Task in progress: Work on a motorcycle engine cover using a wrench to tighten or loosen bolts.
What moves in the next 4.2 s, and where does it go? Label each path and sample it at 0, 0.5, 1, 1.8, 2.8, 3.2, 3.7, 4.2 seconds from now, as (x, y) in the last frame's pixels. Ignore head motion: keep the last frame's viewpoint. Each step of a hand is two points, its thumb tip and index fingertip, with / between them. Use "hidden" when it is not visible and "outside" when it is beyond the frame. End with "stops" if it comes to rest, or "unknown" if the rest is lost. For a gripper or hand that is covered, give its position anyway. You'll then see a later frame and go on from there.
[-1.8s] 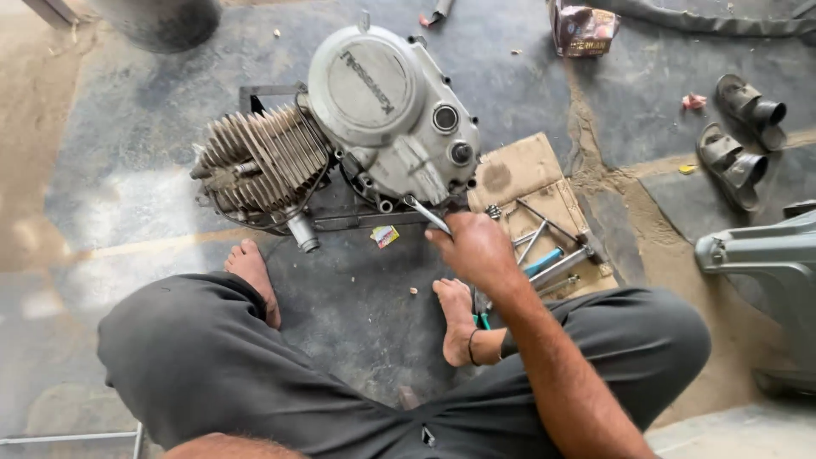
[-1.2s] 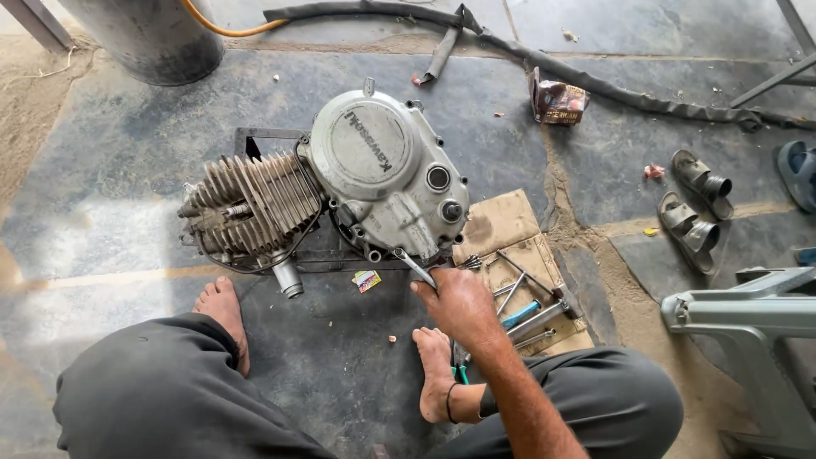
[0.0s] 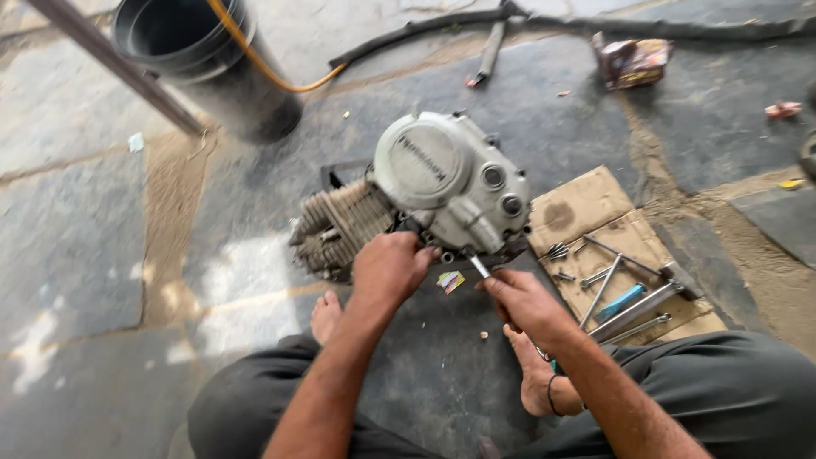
silver ring wrench: (505, 301) (448, 321) (432, 314) (497, 305) (457, 319) (500, 300) (427, 309) (512, 291)
left hand: (438, 251)/(411, 257) (446, 255)/(430, 253) (445, 253)/(430, 249) (449, 255)/(430, 251) (445, 258)/(428, 256) (448, 258)/(430, 256) (451, 261)/(428, 255) (457, 263)/(434, 254)
right hand: (488, 281)/(480, 293) (446, 307)/(439, 312) (438, 294)/(425, 301) (477, 300)/(480, 314) (448, 291)/(444, 305) (479, 294)/(489, 312) (435, 283)/(417, 289) (492, 287)/(501, 283)

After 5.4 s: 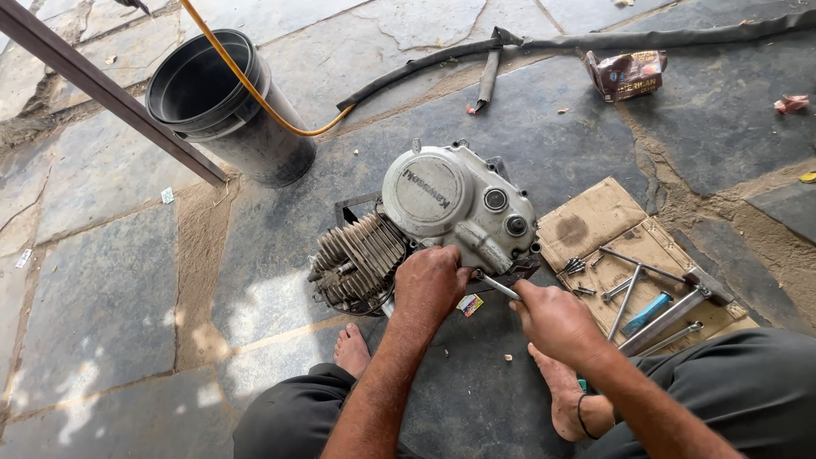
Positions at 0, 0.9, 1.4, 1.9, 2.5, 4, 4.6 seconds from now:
silver ring wrench: (528, 303) (489, 331) (517, 318) (449, 326) (526, 312) (503, 338) (451, 330)
right hand: (511, 303)/(522, 301) (476, 306)/(469, 320) (507, 301)/(502, 317) (459, 305)/(446, 313) (511, 308)/(520, 311) (500, 326)/(491, 333) (464, 306)/(445, 315)

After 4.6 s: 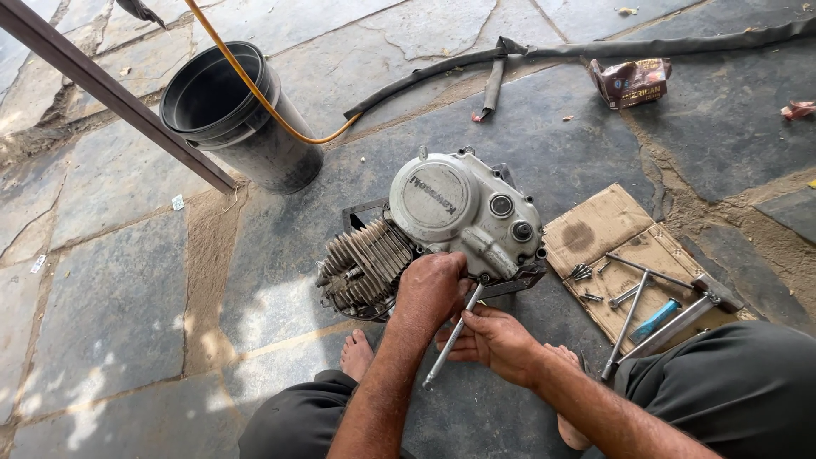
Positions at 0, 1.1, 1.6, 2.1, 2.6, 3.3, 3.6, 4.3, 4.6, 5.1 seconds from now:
silver ring wrench: (455, 331) (477, 343) (501, 335) (526, 302) (470, 338) (536, 302) (523, 320) (462, 331) (498, 333) (531, 313)
right hand: (467, 307)/(449, 317) (475, 329)/(469, 339) (487, 317)/(482, 331) (516, 299)/(516, 313) (473, 319)/(463, 333) (519, 304)/(534, 303) (509, 307)/(505, 326) (473, 303)/(456, 314) (483, 303)/(474, 322) (506, 303)/(518, 323)

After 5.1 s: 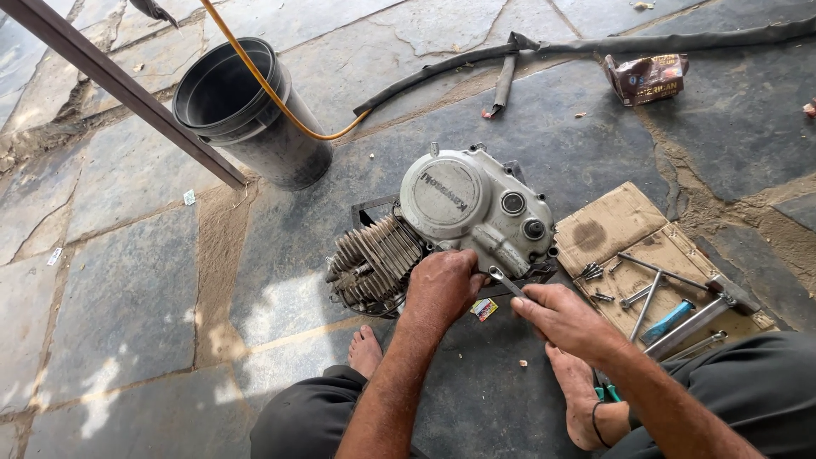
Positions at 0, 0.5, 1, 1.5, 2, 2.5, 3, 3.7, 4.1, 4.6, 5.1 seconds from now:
silver ring wrench: (541, 314) (479, 340) (507, 336) (540, 314) (470, 334) (547, 302) (508, 339) (496, 338) (544, 305) (513, 345) (515, 339)
left hand: (482, 276)/(468, 273) (481, 279)/(466, 275) (483, 277)/(468, 275) (482, 279)/(468, 275) (483, 280)/(467, 279) (485, 279)/(469, 278) (485, 278)/(467, 275) (482, 277)/(467, 275) (485, 277)/(468, 274) (483, 283)/(465, 235) (485, 284)/(463, 217)
right hand: (515, 303)/(527, 323) (483, 315)/(471, 328) (493, 305)/(484, 322) (520, 298)/(519, 317) (481, 303)/(464, 315) (521, 302)/(535, 304) (503, 318)/(496, 330) (490, 310)/(482, 324) (520, 306)/(531, 305) (496, 311)/(492, 327) (502, 313)/(494, 324)

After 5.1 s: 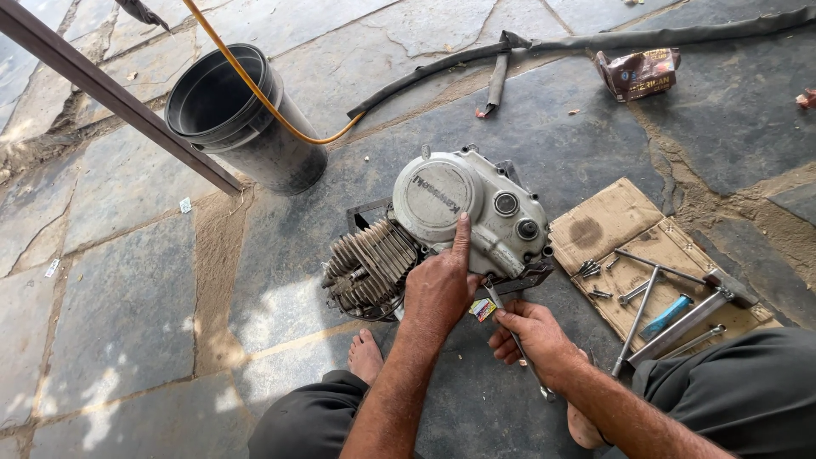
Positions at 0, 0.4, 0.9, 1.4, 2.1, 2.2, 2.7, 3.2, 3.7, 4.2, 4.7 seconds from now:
silver ring wrench: (515, 337) (515, 339) (509, 341) (482, 338) (475, 333) (471, 332) (545, 301) (502, 339) (469, 335) (546, 294) (522, 333)
right hand: (501, 311)/(493, 322) (499, 312)/(492, 326) (498, 310)/(490, 323) (484, 308)/(471, 316) (482, 300)/(463, 304) (481, 299)/(459, 304) (527, 301)/(534, 295) (499, 322)/(493, 327) (473, 312)/(461, 316) (523, 301)/(535, 300) (510, 312)/(507, 323)

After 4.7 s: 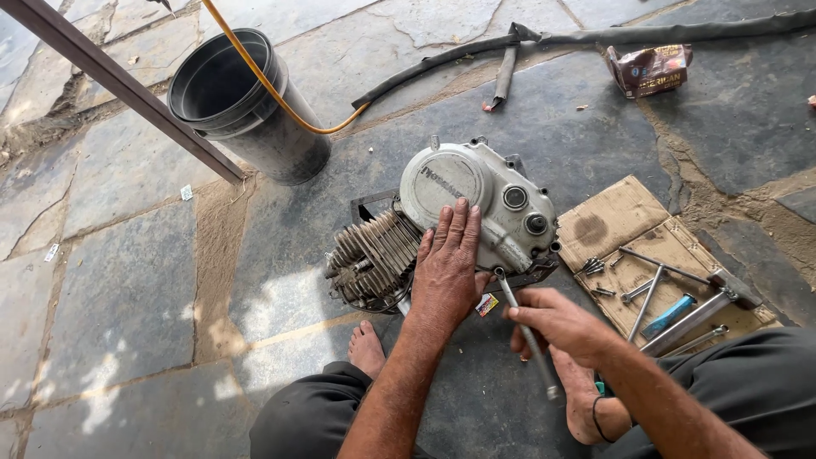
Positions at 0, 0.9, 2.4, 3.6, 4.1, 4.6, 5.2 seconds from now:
silver ring wrench: (525, 331) (542, 312) (491, 335) (520, 335) (483, 339) (478, 334) (547, 303)
left hand: (491, 281)/(472, 209) (490, 283)/(476, 211) (468, 302)/(493, 280) (467, 304)/(499, 280) (484, 309)/(499, 273) (483, 315)/(498, 271) (477, 299)/(499, 267)
right hand: (514, 310)/(510, 320) (506, 301)/(507, 304) (491, 294)/(477, 308) (511, 304)/(507, 312) (480, 310)/(472, 312) (484, 301)/(474, 306) (522, 294)/(525, 300)

